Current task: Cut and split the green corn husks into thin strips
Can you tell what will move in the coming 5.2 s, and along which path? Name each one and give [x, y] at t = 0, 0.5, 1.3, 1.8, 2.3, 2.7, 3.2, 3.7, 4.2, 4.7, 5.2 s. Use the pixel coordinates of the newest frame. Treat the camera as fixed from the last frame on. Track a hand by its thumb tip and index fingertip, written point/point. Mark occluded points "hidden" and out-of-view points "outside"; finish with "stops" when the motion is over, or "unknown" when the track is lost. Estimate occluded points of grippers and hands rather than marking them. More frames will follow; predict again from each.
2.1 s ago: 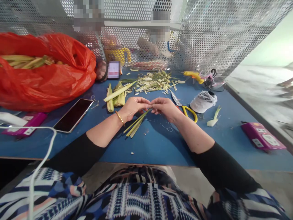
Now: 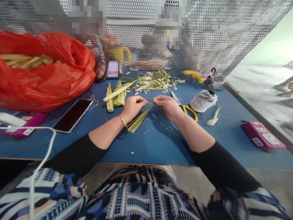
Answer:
bundle of green husk strips: [141, 118] [139, 117] [142, 121] [144, 123] [143, 123] [144, 117] [139, 112] [135, 105] [135, 105] [134, 102] [134, 100]
scissors with red and yellow handles: [185, 108] [185, 108] [185, 108] [185, 108] [185, 108] [185, 108] [185, 108] [185, 108] [184, 108] [159, 116] [145, 120]
left hand: [147, 103]/[146, 105] [145, 103]/[143, 103] [144, 100]/[143, 101] [146, 103]/[145, 103] [146, 102]/[146, 103] [157, 102]/[153, 105] [149, 99]/[145, 104] [147, 98]/[146, 102] [148, 98]/[145, 101] [145, 96]/[143, 101] [141, 96]/[138, 103]
right hand: [154, 103]/[154, 103] [153, 103]/[154, 104] [154, 103]/[154, 102] [149, 105]/[152, 106] [149, 107]/[149, 105] [151, 98]/[152, 101] [150, 102]/[150, 106] [165, 113]/[164, 111] [185, 114]/[186, 105] [166, 117]/[159, 111] [161, 104]/[143, 120]

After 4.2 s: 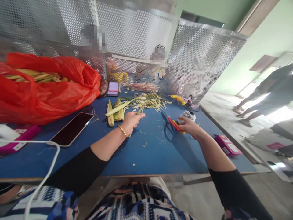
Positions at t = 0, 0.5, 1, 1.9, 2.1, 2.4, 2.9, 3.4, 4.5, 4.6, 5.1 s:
bundle of green husk strips: [135, 120] [134, 118] [135, 116] [136, 122] [137, 123] [136, 121] [139, 123] [141, 126] [152, 107] [153, 107] [153, 110]
scissors with red and yellow handles: [174, 123] [160, 127] [151, 130] [166, 131] [168, 135] stops
left hand: [146, 115]/[144, 117] [144, 113]/[142, 117] [140, 113]/[138, 119] [147, 116]/[144, 117] [148, 116]/[144, 118] [149, 114]/[142, 117] [148, 110]/[145, 116] [145, 116]/[149, 119] [152, 120]/[153, 124] [154, 122]/[155, 125] [151, 115]/[154, 125]
right hand: [174, 129]/[174, 121] [164, 129]/[157, 125] [160, 120]/[146, 132] [166, 130]/[166, 130] [147, 119]/[148, 123] [141, 120]/[146, 121] [149, 118]/[150, 121] [153, 113]/[148, 111] [149, 113]/[152, 116] stops

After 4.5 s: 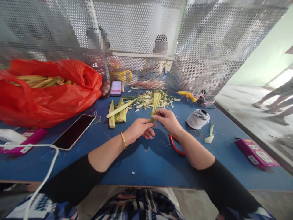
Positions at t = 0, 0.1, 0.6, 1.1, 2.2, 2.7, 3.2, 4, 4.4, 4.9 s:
bundle of green husk strips: [155, 108] [156, 108] [156, 111] [149, 121] [142, 112] [149, 121] [147, 121] [151, 126] [145, 118] [145, 119]
left hand: [155, 122]/[156, 126] [157, 124]/[158, 127] [154, 116]/[157, 128] [152, 123]/[155, 126] [146, 114]/[148, 118] [154, 120]/[155, 124] [152, 119]/[155, 121] [155, 126]/[157, 130] [148, 114]/[152, 115] [148, 116]/[152, 119]
right hand: [151, 115]/[155, 118] [150, 115]/[156, 119] [152, 113]/[155, 118] [153, 114]/[157, 121] [147, 123]/[145, 126] [152, 114]/[153, 114] [153, 112]/[156, 117] [149, 115]/[154, 118] [153, 113]/[153, 117] [154, 112]/[152, 115]

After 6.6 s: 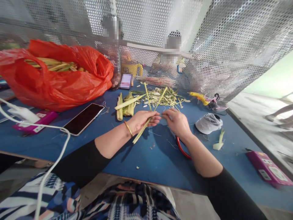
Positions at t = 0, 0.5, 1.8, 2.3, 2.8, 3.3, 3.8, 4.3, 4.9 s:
bundle of green husk strips: [151, 116] [155, 120] [161, 114] [164, 115] [154, 113] [162, 115] [162, 115] [154, 112] [155, 113]
left hand: [157, 113]/[159, 115] [159, 116]/[161, 120] [159, 114]/[163, 118] [161, 119]/[164, 119] [153, 110]/[154, 109] [161, 116]/[161, 116] [163, 119]/[164, 119] [156, 110]/[157, 111] [154, 111]/[154, 111]
right hand: [164, 115]/[161, 118] [165, 112]/[165, 116] [164, 111]/[164, 119] [163, 114]/[165, 120] [160, 119]/[152, 117] [166, 111]/[163, 116] [168, 110]/[167, 114] [165, 112]/[162, 114] [163, 116]/[160, 120]

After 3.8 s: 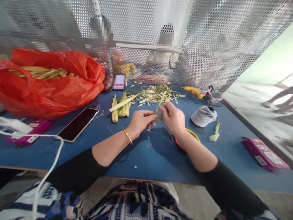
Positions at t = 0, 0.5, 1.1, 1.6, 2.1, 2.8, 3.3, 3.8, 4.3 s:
bundle of green husk strips: [156, 112] [148, 110] [149, 111] [150, 111] [152, 114] [154, 115] [154, 115] [155, 116] [160, 128]
left hand: [158, 116]/[158, 116] [150, 108]/[150, 109] [148, 109]/[148, 110] [152, 109]/[151, 110] [155, 112]/[154, 113] [156, 113]/[154, 115] [157, 113]/[155, 115] [159, 117]/[157, 118] [160, 130]/[161, 132]
right hand: [162, 107]/[161, 111] [159, 110]/[156, 112] [156, 114]/[154, 117] [163, 104]/[161, 105] [160, 108]/[162, 112] [158, 112]/[158, 116] [158, 111]/[159, 114] [158, 110]/[158, 112] [158, 109]/[163, 115]

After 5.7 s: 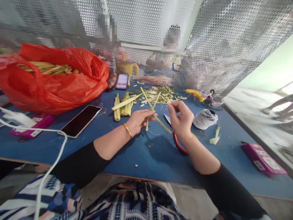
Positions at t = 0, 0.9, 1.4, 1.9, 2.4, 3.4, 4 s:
bundle of green husk strips: [153, 112] [150, 111] [147, 111] [150, 114] [151, 113] [157, 115] [162, 127]
left hand: [156, 112]/[156, 113] [153, 108]/[153, 110] [152, 106]/[151, 110] [155, 111]/[154, 114] [154, 108]/[155, 112] [161, 112]/[160, 119] [169, 127]/[162, 134]
right hand: [167, 107]/[168, 113] [150, 126]/[152, 129] [148, 124]/[150, 129] [157, 114]/[156, 118] [159, 116]/[160, 121] [166, 104]/[167, 113] [157, 113]/[159, 117]

